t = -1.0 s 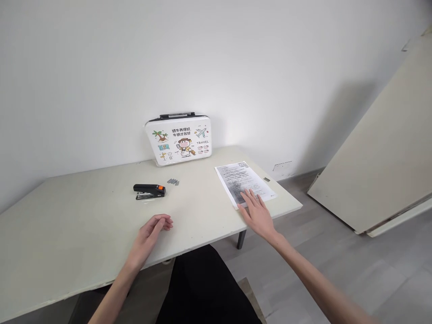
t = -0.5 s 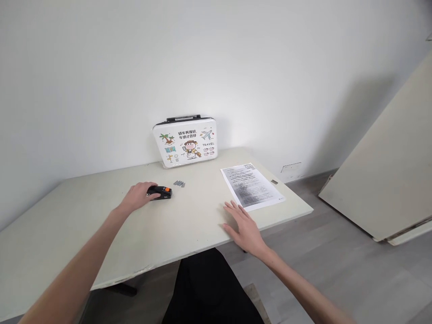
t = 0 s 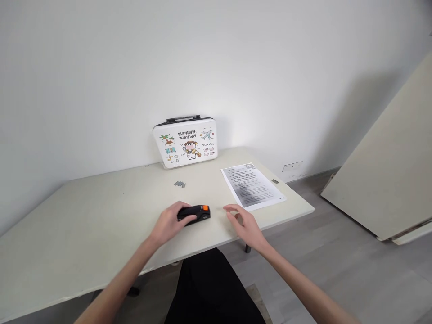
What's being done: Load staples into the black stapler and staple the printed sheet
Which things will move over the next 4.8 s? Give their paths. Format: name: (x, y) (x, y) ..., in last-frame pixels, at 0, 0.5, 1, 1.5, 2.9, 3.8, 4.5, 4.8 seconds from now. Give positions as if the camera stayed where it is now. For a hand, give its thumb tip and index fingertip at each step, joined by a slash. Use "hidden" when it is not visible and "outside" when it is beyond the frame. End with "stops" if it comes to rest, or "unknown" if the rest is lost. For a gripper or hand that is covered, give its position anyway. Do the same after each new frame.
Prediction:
black stapler with orange button: (194, 214) (207, 219) stops
small silver staple strip: (183, 185) (183, 185) (183, 185) (183, 185) (189, 188) (179, 229) hidden hidden
left hand: (194, 215)/(190, 210) (198, 226)/(194, 221) (194, 225)/(191, 226) (180, 230)/(180, 229) (185, 194)/(186, 187) (177, 223)/(181, 221) (183, 228)/(186, 229) (182, 230)/(184, 228)
right hand: (229, 213)/(224, 209) (221, 207)/(215, 212) (215, 220)/(213, 211) (214, 222)/(214, 213) stops

